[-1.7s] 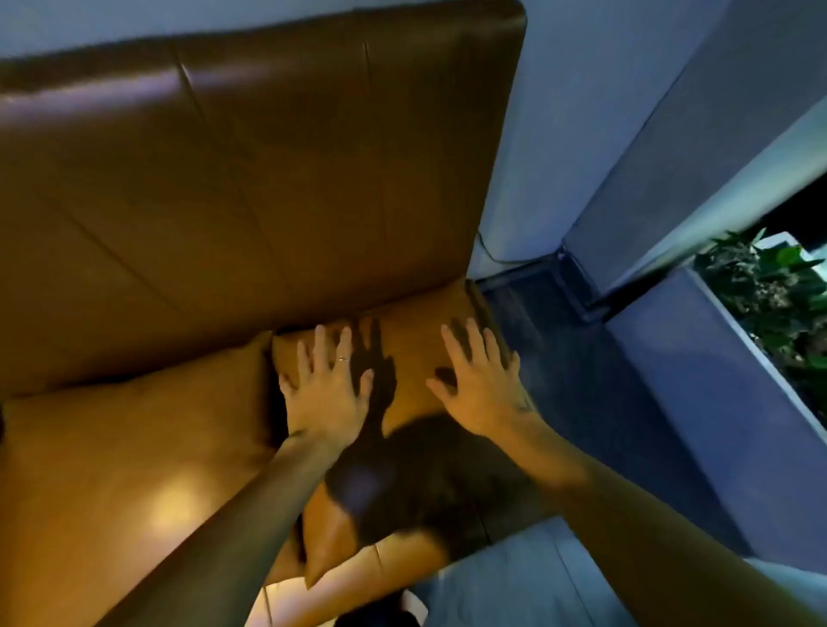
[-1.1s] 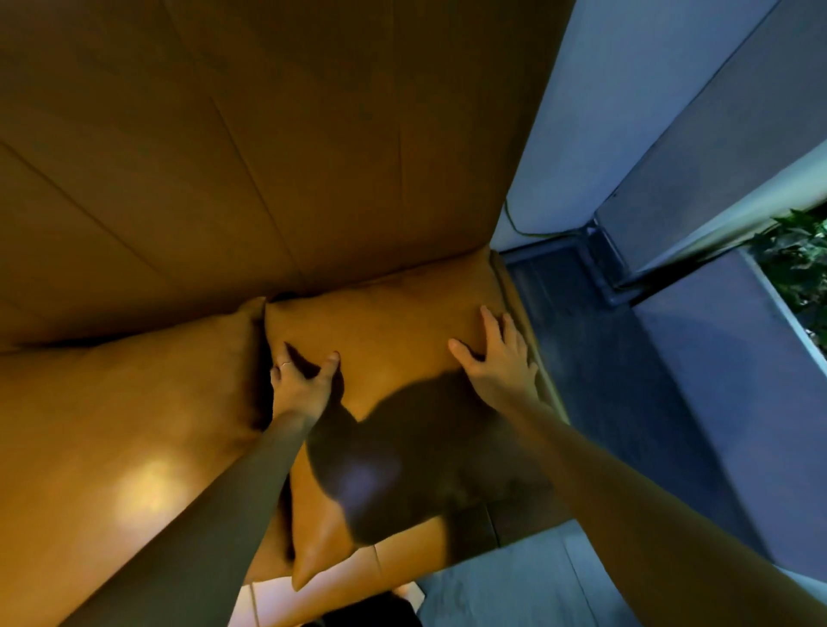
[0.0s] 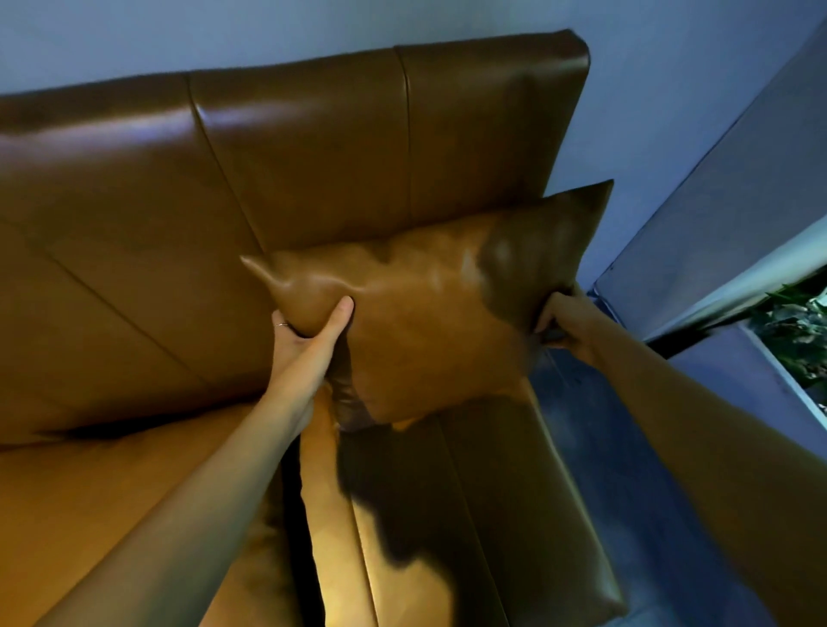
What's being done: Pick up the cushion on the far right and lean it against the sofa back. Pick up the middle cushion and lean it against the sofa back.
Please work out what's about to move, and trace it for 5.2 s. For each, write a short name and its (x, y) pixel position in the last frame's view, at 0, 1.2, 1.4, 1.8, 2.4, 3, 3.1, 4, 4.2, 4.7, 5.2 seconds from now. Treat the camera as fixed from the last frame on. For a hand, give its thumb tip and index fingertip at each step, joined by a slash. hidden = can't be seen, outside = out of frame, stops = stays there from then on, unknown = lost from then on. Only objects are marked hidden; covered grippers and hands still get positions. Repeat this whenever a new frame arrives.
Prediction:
brown leather cushion: (123, 517) (123, 517) (123, 517) (123, 517) (103, 555) (89, 419) (91, 414) (125, 406) stops
left hand: (348, 300)/(299, 294) (248, 376)/(217, 368) (142, 436)/(120, 435) outside outside outside outside outside outside outside outside
right hand: (540, 332)/(536, 291) (441, 406)/(476, 381) (346, 451)/(370, 437) (190, 476)/(261, 459) (138, 473)/(238, 427) (106, 386)/(202, 330) (104, 373)/(202, 328) (53, 387)/(110, 312) outside outside outside

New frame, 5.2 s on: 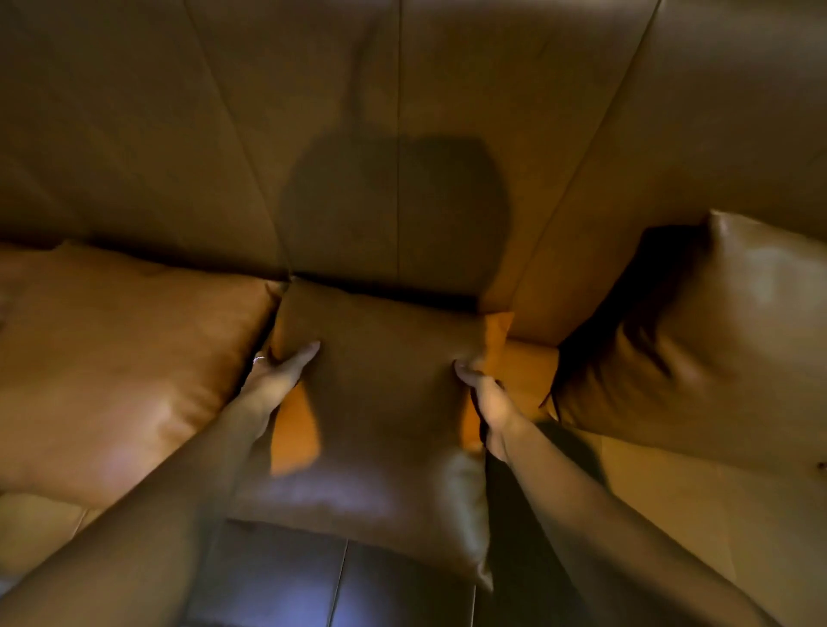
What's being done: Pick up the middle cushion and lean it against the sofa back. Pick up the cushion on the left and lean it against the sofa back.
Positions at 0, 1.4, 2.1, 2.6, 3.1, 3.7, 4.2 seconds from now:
brown leather cushion: (377, 420) (425, 300) (440, 300) stops
brown leather cushion: (116, 368) (116, 368) (116, 368) (116, 368) (116, 368) (107, 361) (88, 240)
left hand: (315, 335)/(283, 348) (348, 238)/(288, 250) (234, 329)/(208, 337) unknown
right hand: (444, 357)/(464, 372) (515, 326)/(543, 299) (452, 377)/(495, 328) (107, 432)/(167, 378) (133, 330)/(206, 326) (150, 321)/(230, 326) (146, 253)/(228, 224)

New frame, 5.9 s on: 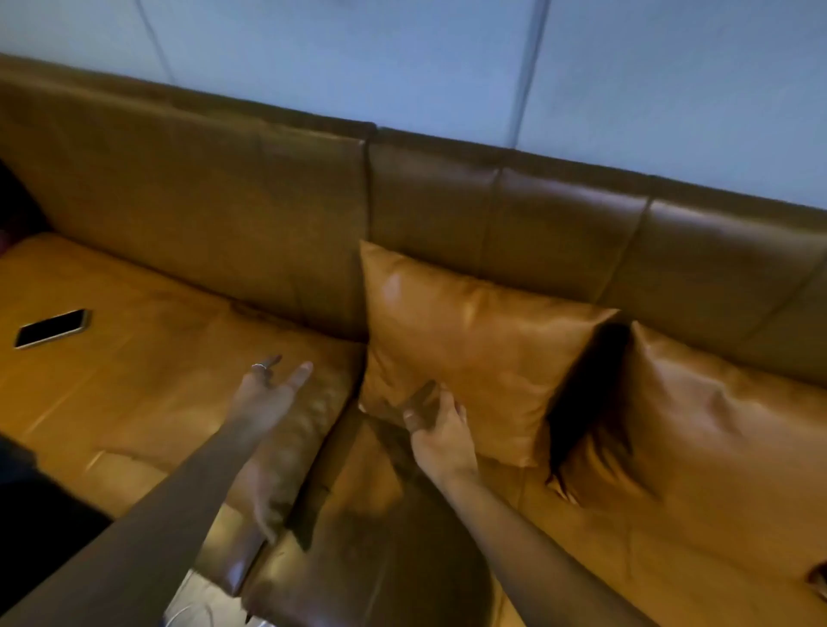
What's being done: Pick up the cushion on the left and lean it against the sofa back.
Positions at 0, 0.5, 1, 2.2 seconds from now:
brown leather cushion: (233, 407) (233, 407) (242, 405) (267, 284)
right hand: (409, 403)/(443, 379) (239, 401)/(285, 380) (293, 371)/(339, 391) (294, 306)/(342, 286)

